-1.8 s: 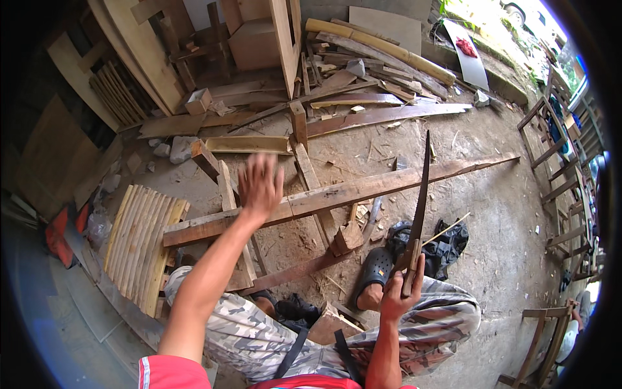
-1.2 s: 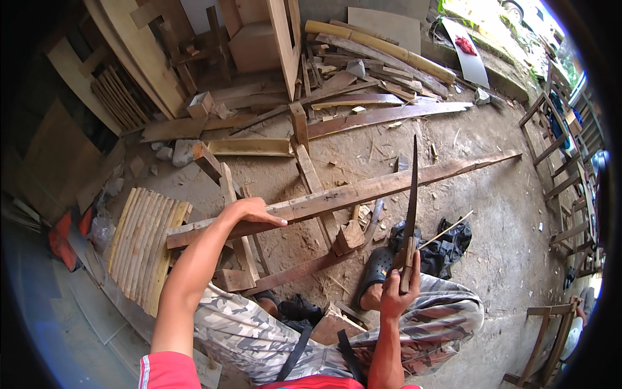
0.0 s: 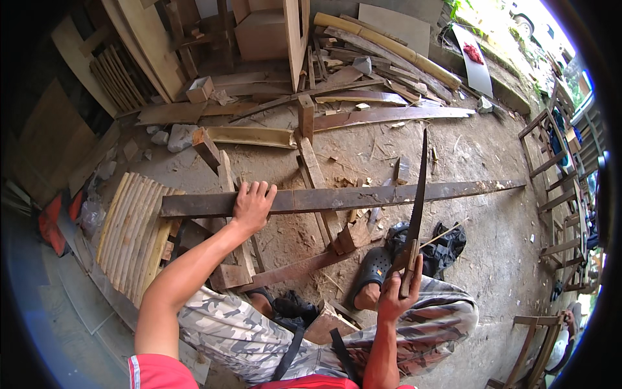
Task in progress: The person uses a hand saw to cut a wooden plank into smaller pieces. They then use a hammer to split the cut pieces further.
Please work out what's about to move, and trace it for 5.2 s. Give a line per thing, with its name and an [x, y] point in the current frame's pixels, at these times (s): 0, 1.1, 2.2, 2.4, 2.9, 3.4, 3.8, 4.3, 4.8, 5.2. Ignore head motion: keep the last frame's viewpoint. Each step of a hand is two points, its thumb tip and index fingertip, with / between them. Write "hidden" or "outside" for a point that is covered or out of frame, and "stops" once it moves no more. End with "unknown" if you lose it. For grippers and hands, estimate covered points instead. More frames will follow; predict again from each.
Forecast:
hand saw: [415, 224] [414, 222] [423, 223] [416, 221] [421, 222] [423, 222] [423, 220] [416, 222] [418, 223] [419, 236]
long wooden plank: [350, 197] [354, 188] [351, 189] [350, 192] [351, 171] [351, 194] [352, 193] [352, 194] [357, 196] [362, 198]
left hand: [262, 205]/[271, 185] [277, 214]/[251, 205] [274, 203]/[264, 201] [274, 208]/[251, 205] [266, 208]/[242, 178] [271, 223]/[250, 198] [268, 218]/[242, 214] [252, 229]/[255, 202] [252, 236]/[252, 226] [251, 245]/[250, 222]

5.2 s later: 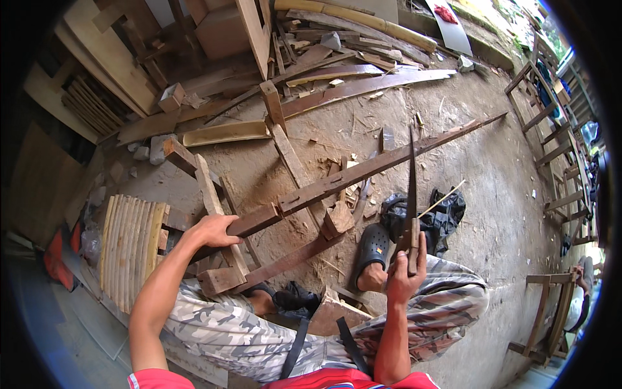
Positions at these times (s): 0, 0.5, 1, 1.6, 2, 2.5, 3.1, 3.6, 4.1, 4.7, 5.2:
hand saw: [411, 209] [386, 232] [367, 250] [357, 249] [339, 262] hidden hidden hidden hidden [324, 265] [324, 265]
long wooden plank: [345, 178] [369, 167] [369, 167] [369, 167] [369, 167] [369, 167] [369, 167] [369, 167] [369, 167] [369, 166] [375, 166]
short wooden piece: hidden [244, 226] [218, 246] [207, 250] [208, 239] [212, 245] [216, 250] [213, 243] [207, 251] [208, 245] [215, 234]
left hand: [240, 245]/[237, 221] [246, 243]/[243, 226] [227, 262]/[225, 238] [215, 262]/[219, 238] [218, 254]/[217, 227] [218, 258]/[219, 231] [210, 260]/[221, 239] [212, 258]/[220, 234] [220, 266]/[225, 238] [216, 257]/[218, 232] [221, 254]/[218, 227]
right hand: [403, 255]/[420, 234] [381, 253]/[393, 240] [364, 260]/[377, 244] [332, 279]/[346, 253] [326, 276]/[333, 269] [251, 253]/[246, 236] [245, 247]/[245, 240] [249, 229]/[251, 228] [248, 273]/[232, 250] [359, 176]/[349, 155] [351, 190]/[351, 172]

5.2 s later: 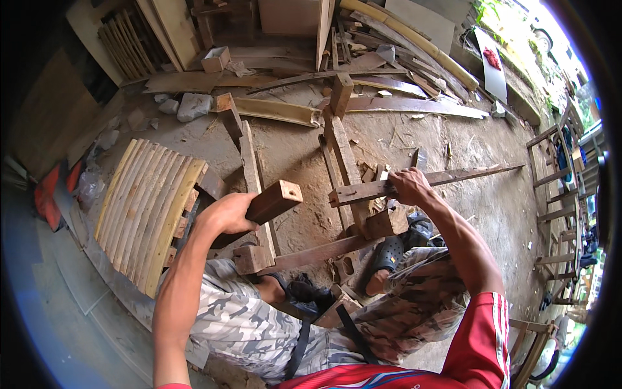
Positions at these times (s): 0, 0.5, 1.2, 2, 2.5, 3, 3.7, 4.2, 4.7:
long wooden plank: [413, 182] [446, 165] [459, 182] [440, 184] [434, 181] [430, 182] [434, 89] [423, 130] [423, 130]
short wooden piece: [264, 206] [279, 193] [275, 205] [336, 165] [336, 165] [336, 165] [336, 165] [291, 163] [294, 166]
left hand: [256, 228]/[257, 200] [274, 210]/[269, 184] [283, 213]/[279, 196] [387, 210]/[382, 197] [383, 198]/[378, 192] [386, 199]/[373, 199] [309, 159]/[296, 167] [292, 179]/[283, 176] [293, 203]/[276, 185]
right hand: [391, 198]/[394, 181] [445, 173]/[450, 155] [469, 188]/[475, 169] [450, 189]/[454, 170] [446, 189]/[448, 169] [443, 193]/[447, 173] [408, 74]/[415, 65] [400, 159]/[409, 163] [409, 219]/[414, 212]

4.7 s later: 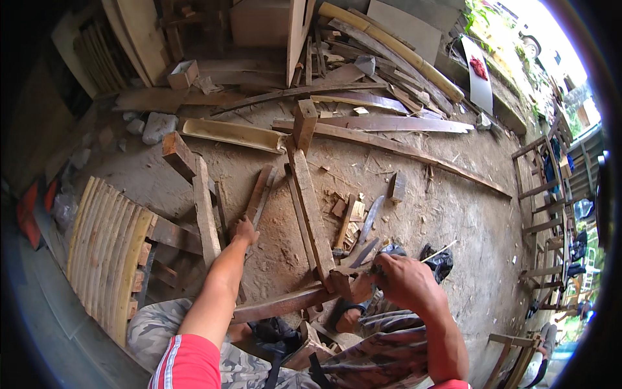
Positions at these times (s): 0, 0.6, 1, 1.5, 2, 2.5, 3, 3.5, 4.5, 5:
short wooden piece: [257, 202] [275, 212] [273, 232] [251, 255] [264, 355] [244, 381] [232, 349] [261, 348] [289, 291] [141, 367]
machete: [369, 220] [369, 220] [369, 220] [369, 220] [369, 220] [369, 220] [369, 220] [369, 220] [367, 222] [395, 183]
left hand: [260, 235]/[243, 215] [279, 231]/[267, 226] [268, 218]/[259, 224] [216, 272]/[197, 221] [209, 258]/[198, 217] [214, 274]/[212, 234] [226, 282]/[224, 240] [269, 271]/[248, 217] [259, 268]/[241, 214] [250, 261]/[219, 218]
right hand: [376, 278]/[384, 268] [374, 276]/[381, 251] [354, 254]/[368, 237] [346, 182]/[343, 176] [309, 244]/[340, 182] [305, 297]/[320, 282] [281, 314]/[287, 281] [351, 201]/[349, 174] [346, 251]/[360, 252] [388, 205]/[395, 217]

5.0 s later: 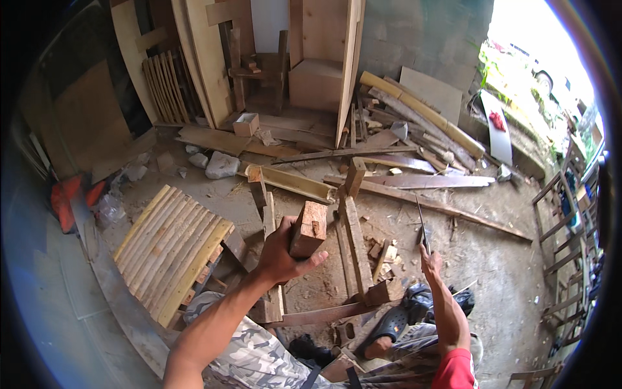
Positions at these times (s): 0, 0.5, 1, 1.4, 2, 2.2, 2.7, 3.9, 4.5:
short wooden piece: [307, 231] [308, 228] [279, 269] [266, 270] [286, 238] [310, 290] [294, 330] [312, 321] [308, 325]
machete: [423, 229] [406, 198] [347, 277] [327, 290] [361, 287] [365, 293] [356, 305] [335, 294] [330, 301]
left hand: [321, 254]/[302, 224] [308, 254]/[298, 216] [279, 286]/[276, 256] [273, 284]/[262, 259] [331, 220]/[307, 199] [353, 276]/[334, 255] [321, 332]/[312, 311] [324, 323]/[314, 312] [325, 325]/[316, 314]
right hand: [417, 246]/[423, 258] [407, 263]/[409, 260] [346, 330]/[353, 333] [328, 339]/[337, 340] [353, 332]/[359, 331] [357, 334]/[362, 334] [357, 350]/[364, 350] [354, 339]/[363, 337] [354, 341]/[363, 339]

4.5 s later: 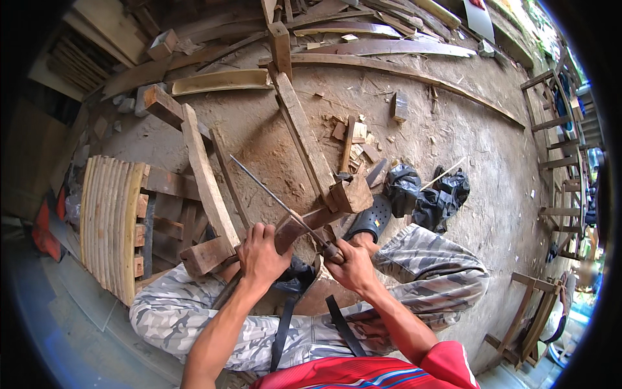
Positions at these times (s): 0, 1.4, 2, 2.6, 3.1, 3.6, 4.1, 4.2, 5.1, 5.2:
short wooden piece: [267, 250] [267, 251] [270, 250] [269, 249] [270, 250] [283, 241] [262, 256] stops
machete: [289, 209] [308, 202] [316, 194] [303, 201] [302, 215] [320, 193] [317, 207] [311, 210] [301, 207] [298, 214]
left hand: [287, 244]/[273, 234] [291, 245]/[275, 235] [291, 245]/[276, 234] [291, 244]/[275, 235] [292, 245]/[276, 231] [308, 246]/[274, 213] [302, 239]/[284, 212] [302, 239]/[281, 215] [299, 240]/[278, 219] [299, 241]/[278, 219]

